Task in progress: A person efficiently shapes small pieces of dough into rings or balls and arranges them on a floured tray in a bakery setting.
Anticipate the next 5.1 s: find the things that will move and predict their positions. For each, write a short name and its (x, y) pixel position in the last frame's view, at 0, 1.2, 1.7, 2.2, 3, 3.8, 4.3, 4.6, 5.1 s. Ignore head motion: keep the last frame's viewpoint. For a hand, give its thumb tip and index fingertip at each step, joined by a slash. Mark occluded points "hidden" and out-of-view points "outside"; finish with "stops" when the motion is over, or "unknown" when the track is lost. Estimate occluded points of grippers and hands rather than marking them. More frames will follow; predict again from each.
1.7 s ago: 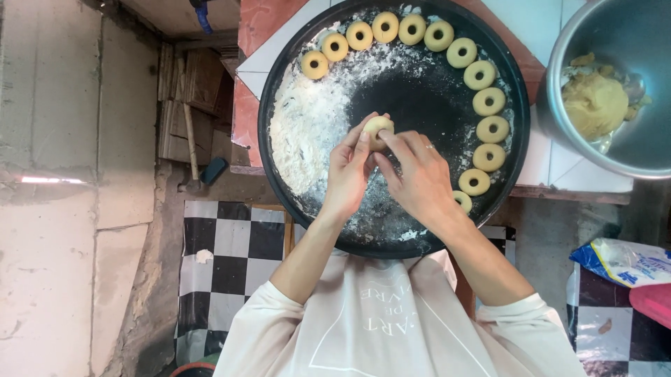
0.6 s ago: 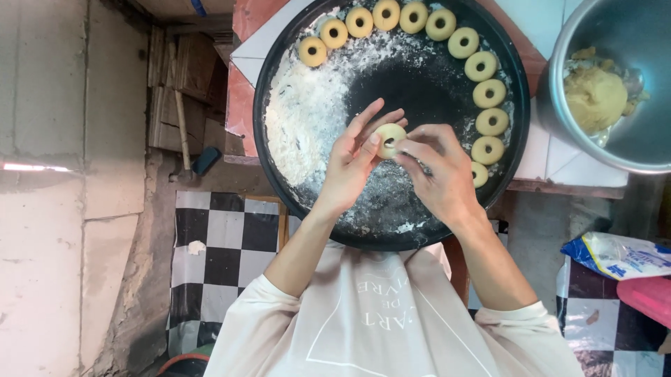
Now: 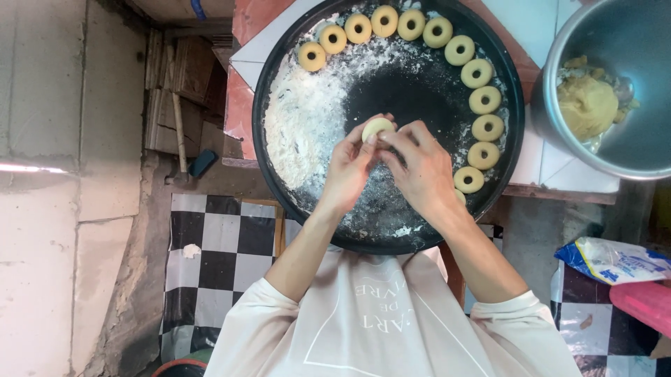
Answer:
pale yellow dough ring: (377, 131) (387, 134) (397, 144) (398, 150) (407, 155) (398, 155) (402, 165) (408, 162) (408, 161)
left hand: (374, 140)/(381, 115) (369, 132)/(385, 114) (394, 151)/(398, 125) (404, 175)/(404, 123) (411, 169)/(410, 128) (406, 179)/(413, 138) (409, 190)/(419, 140) (415, 193)/(421, 138) (417, 191)/(424, 129)
right hand: (381, 153)/(384, 143) (429, 168)/(423, 141) (420, 160)/(390, 151) (442, 140)/(380, 148) (455, 139)/(384, 160) (434, 142)/(376, 169) (435, 141)/(398, 191) stops

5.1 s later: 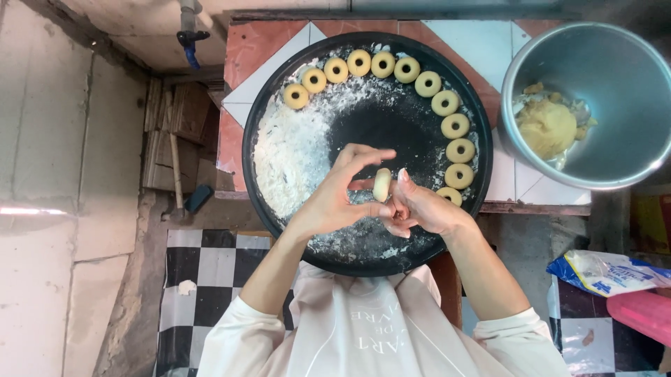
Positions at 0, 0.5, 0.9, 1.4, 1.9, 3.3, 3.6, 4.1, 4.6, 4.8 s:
pale yellow dough ring: (383, 184) (374, 184) (374, 178) (384, 175) (381, 176) (371, 172) (377, 176) (381, 180) (378, 184) (379, 185)
left hand: (393, 211)/(395, 155) (384, 207)/(383, 154) (376, 198)/(374, 147) (385, 195)/(387, 146) (386, 201)/(382, 150) (363, 166)/(378, 153) (380, 193)/(377, 151) (385, 210)/(389, 157) (385, 218)/(386, 152) (390, 219)/(390, 156)
right hand: (405, 163)/(381, 211) (397, 158)/(367, 206) (398, 158)/(366, 203) (411, 152)/(387, 206) (406, 158)/(364, 184) (398, 181)/(360, 175) (414, 165)/(356, 186) (405, 162)/(378, 208) (405, 155)/(375, 223) (404, 158)/(376, 220)

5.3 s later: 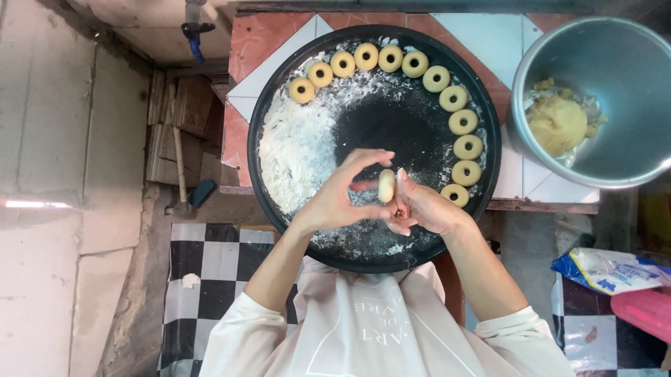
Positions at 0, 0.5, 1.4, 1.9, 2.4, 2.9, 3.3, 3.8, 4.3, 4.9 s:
pale yellow dough ring: (386, 185) (385, 185) (379, 186) (383, 172) (403, 122) (379, 122) (367, 136) (374, 148) (388, 151) (386, 137)
left hand: (394, 221)/(394, 150) (387, 212)/(386, 151) (364, 195)/(371, 159) (354, 191)/(356, 156) (338, 194)/(337, 166) (335, 188)/(336, 168) (333, 130)/(344, 125) (363, 141)/(383, 131) (383, 173)/(391, 136) (343, 184)/(345, 158)
right hand: (404, 156)/(385, 216) (396, 159)/(408, 211) (398, 170)/(365, 193) (390, 161)/(376, 171) (392, 140)/(408, 131) (379, 139)/(384, 124) (375, 128)/(372, 134) (379, 160)/(368, 162) (396, 136)/(382, 153) (382, 149)/(393, 134)

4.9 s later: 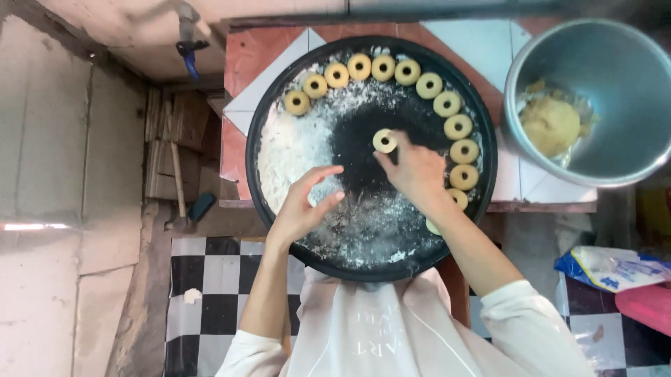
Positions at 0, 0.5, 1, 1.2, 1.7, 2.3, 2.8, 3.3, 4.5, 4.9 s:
pale yellow dough ring: (385, 140) (387, 132) (406, 172) (395, 174) (413, 222) (415, 227) (443, 99) stops
large round black floured tray: (371, 158) (371, 158) (371, 158) (371, 158) (371, 158) (371, 158) (375, 150) (387, 135) (354, 129) (384, 131)
left hand: (344, 189)/(345, 164) (348, 175)/(345, 155) (389, 173)/(418, 140) (410, 191)/(414, 171) (392, 234)/(391, 211) (415, 245)/(422, 217) (384, 248)/(385, 230) (370, 243)/(365, 226) (404, 231)/(418, 227) (438, 227)/(439, 222)
right hand: (381, 152)/(391, 136) (380, 143)/(388, 136) (439, 164)/(398, 167) (426, 171)/(394, 179) (409, 243)/(417, 236) (494, 247)/(499, 248) (467, 224)/(477, 219) (504, 176)/(520, 169) (454, 160)/(468, 146) (633, 134)/(646, 100)

